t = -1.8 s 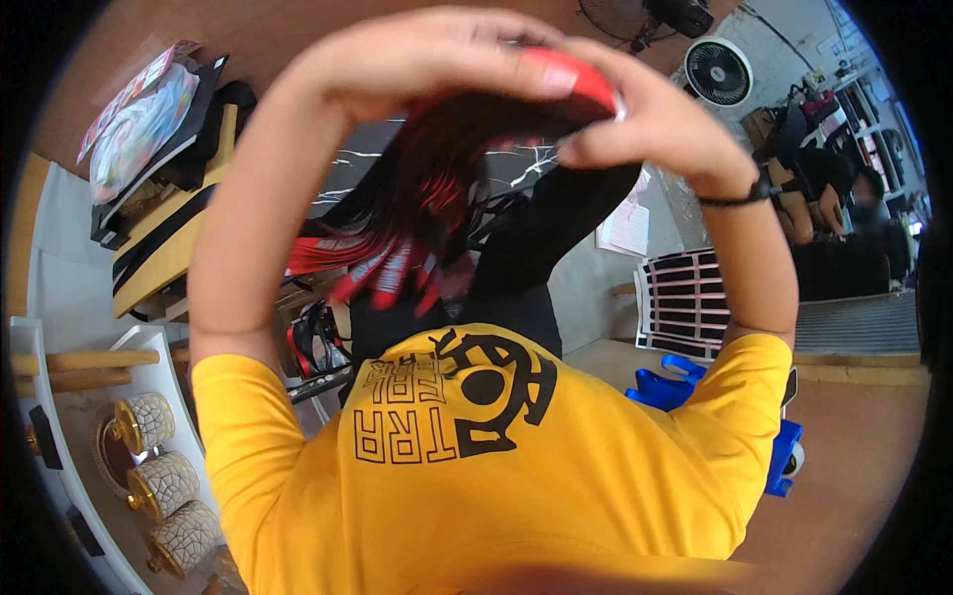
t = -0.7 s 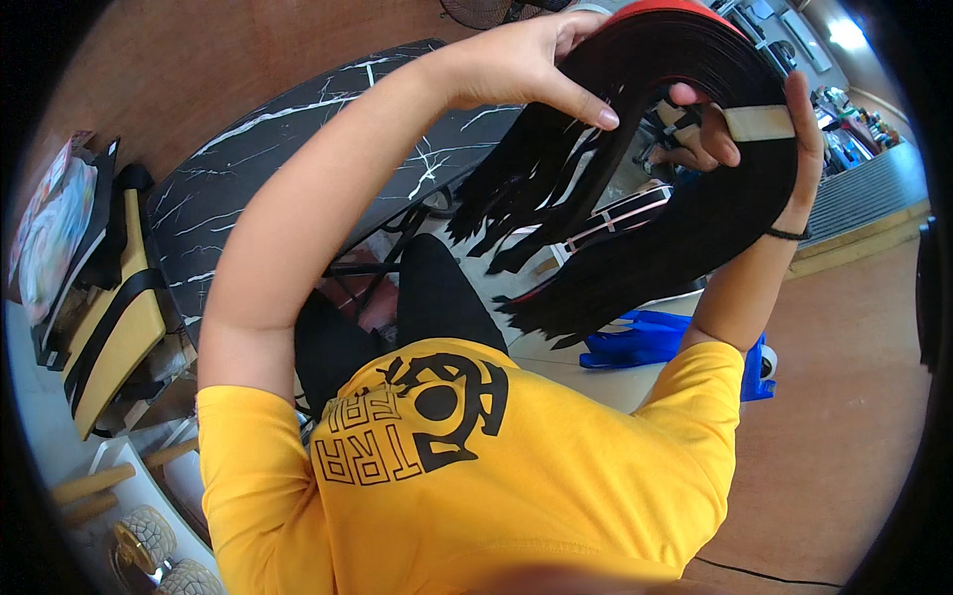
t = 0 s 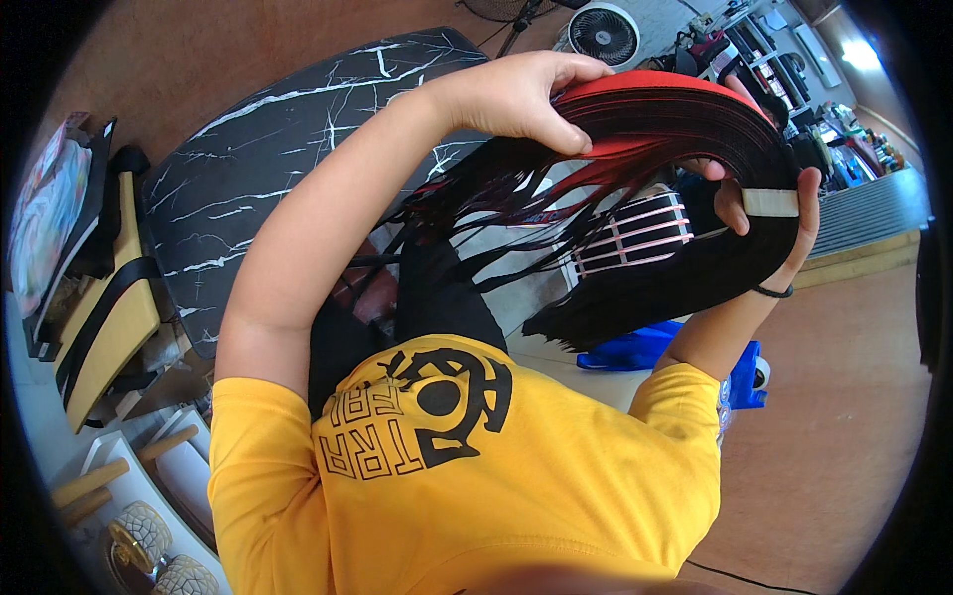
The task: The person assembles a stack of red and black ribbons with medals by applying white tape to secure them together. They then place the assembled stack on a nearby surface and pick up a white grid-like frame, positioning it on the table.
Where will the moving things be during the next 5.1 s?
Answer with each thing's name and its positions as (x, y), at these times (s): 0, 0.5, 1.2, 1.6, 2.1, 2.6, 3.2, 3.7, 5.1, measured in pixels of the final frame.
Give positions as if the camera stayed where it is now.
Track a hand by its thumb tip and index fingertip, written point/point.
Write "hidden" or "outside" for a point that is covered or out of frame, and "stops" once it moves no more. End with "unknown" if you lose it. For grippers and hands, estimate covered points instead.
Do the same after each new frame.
taped bundle of red and black ribbons: (762, 171) (797, 209) (822, 227) (763, 190) (777, 166) (758, 163) (740, 194) (715, 210) (807, 245)
left hand: (587, 153)/(621, 100) (509, 197)/(535, 138) (596, 239)/(626, 199) (615, 206)/(629, 160) (530, 235)/(528, 221) (441, 269)/(429, 259) (562, 206)/(565, 165) (583, 227)/(605, 171) (478, 217)/(477, 159)
right hand: (816, 165)/(725, 88) (855, 238)/(788, 152) (871, 275)/(801, 185) (821, 210)/(746, 142) (807, 148)/(746, 109) (784, 147)/(733, 124) (763, 192)/(721, 148) (762, 222)/(683, 138) (842, 251)/(793, 186)

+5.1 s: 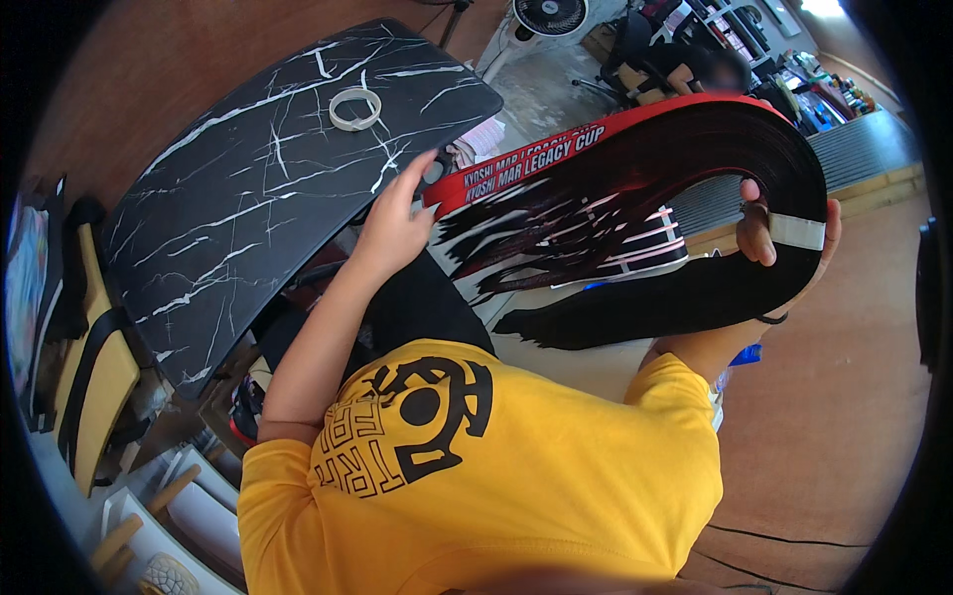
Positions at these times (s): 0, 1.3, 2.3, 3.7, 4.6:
taped bundle of red and black ribbons: (794, 201) (797, 194) (814, 200) (823, 209) (833, 235)
left hand: (437, 208)/(429, 148) (463, 264)/(499, 219) (564, 274)/(565, 238) (529, 254)/(538, 236) (542, 310)/(552, 264)
right hand: (831, 204)/(774, 140) (825, 195)/(773, 162) (858, 229)/(793, 144) (866, 246)/(813, 155) (841, 236)/(785, 163)

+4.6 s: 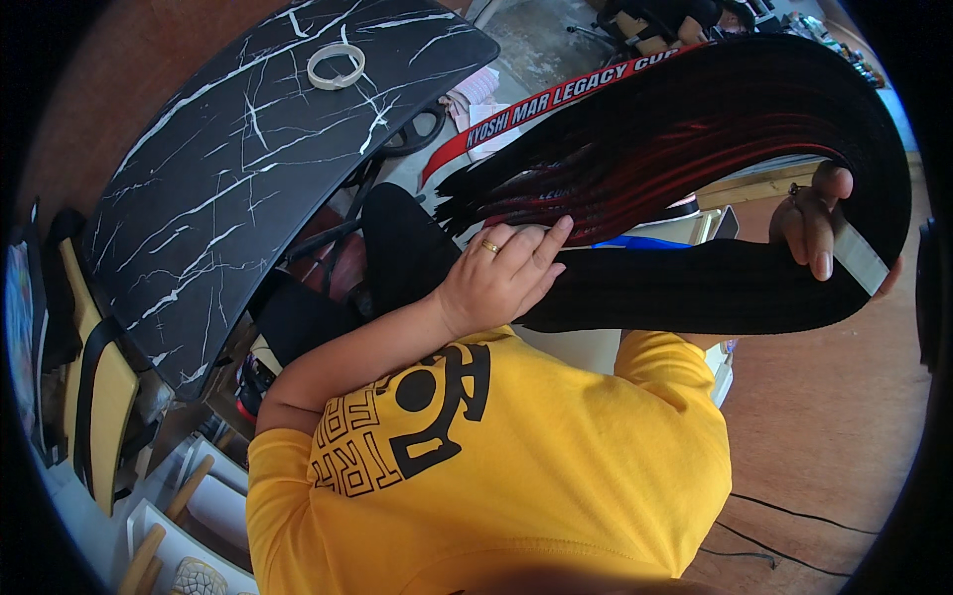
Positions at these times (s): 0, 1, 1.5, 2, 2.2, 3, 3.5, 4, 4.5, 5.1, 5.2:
taped bundle of red and black ribbons: (871, 223) (721, 161) (754, 213) (824, 387) (823, 389) (838, 464) (795, 420) (768, 361) (764, 367) (679, 322) (678, 325)
left hand: (553, 273)/(564, 224) (469, 222)/(465, 209) (440, 217)/(454, 187) (410, 131)/(425, 99) (440, 169)/(458, 137) (467, 195)/(484, 172) (474, 225)/(494, 207) (460, 252)/(486, 234) (470, 279)/(492, 264) (461, 301)/(481, 287) (461, 302)/(481, 288)
right hand: (876, 224)/(826, 136) (853, 184)/(802, 83) (876, 210)/(848, 146) unknown

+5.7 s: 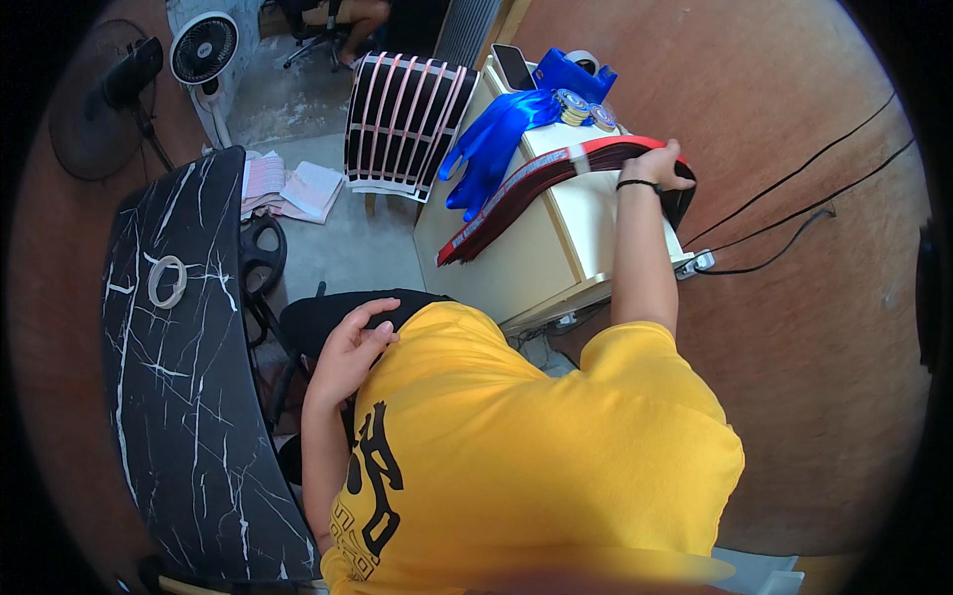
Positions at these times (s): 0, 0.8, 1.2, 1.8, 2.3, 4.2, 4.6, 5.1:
taped bundle of red and black ribbons: (573, 159) (593, 177) (591, 163) (595, 183) (479, 234) stops
left hand: (389, 326)/(395, 304) (396, 326)/(398, 306) (395, 325)/(398, 307) (401, 329)/(403, 311) (397, 326)/(399, 309) (374, 336)/(368, 317) (340, 388)/(326, 370) (352, 435)/(337, 426)
right hand: (674, 143)/(692, 183) (679, 163)/(678, 167) (677, 124)/(721, 138) (659, 173)/(659, 178) (637, 151)/(634, 139) (555, 62)/(547, 44) (454, 45)/(451, 40) (323, 211)/(315, 210)

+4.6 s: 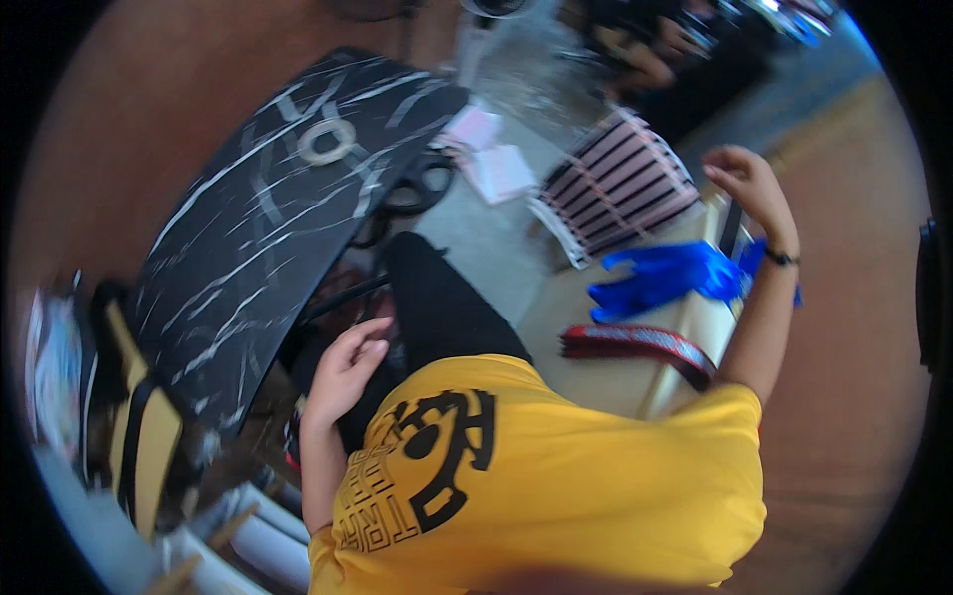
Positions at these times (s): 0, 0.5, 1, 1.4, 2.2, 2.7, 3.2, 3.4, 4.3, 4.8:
left hand: (381, 348)/(385, 326) (355, 383)/(351, 366) (324, 378)/(318, 362) (323, 393)/(316, 377) (323, 404)/(318, 391) (338, 402)/(330, 390) (356, 401)/(350, 389) (364, 400)/(357, 388) (389, 372)/(384, 362) (395, 367)/(391, 355)
right hand: (705, 171)/(705, 163) (493, 216)/(489, 209) (453, 269)/(444, 263) (448, 282)/(439, 278) (445, 299)/(433, 291) (458, 334)/(444, 327) (417, 336)/(408, 330) (393, 321)/(388, 313) (387, 311)/(383, 308) (393, 309)/(389, 307)

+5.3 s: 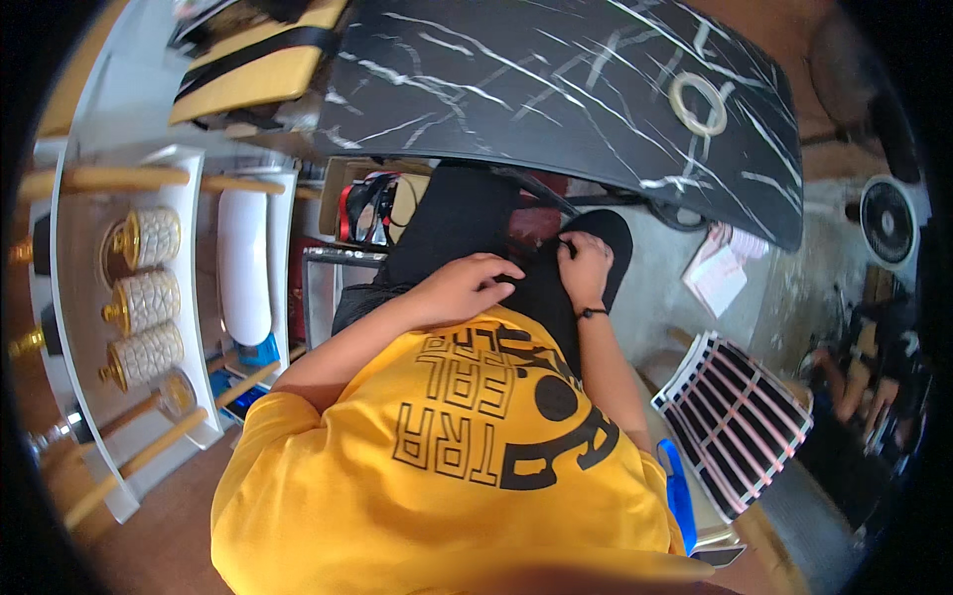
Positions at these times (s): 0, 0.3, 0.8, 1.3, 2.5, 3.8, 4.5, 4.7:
left hand: (510, 290)/(520, 276) (505, 289)/(514, 270) (472, 302)/(487, 280) (290, 240)/(297, 226) (380, 315)/(376, 316) (360, 314)/(355, 313) (379, 273)/(374, 268) (379, 255)/(374, 249)
right hand: (563, 247)/(565, 239) (570, 247)/(570, 238) (584, 246)/(583, 236) (610, 259)/(612, 248) (577, 263)/(577, 250) (572, 263)/(573, 249) (547, 264)/(551, 253) (518, 260)/(522, 251)

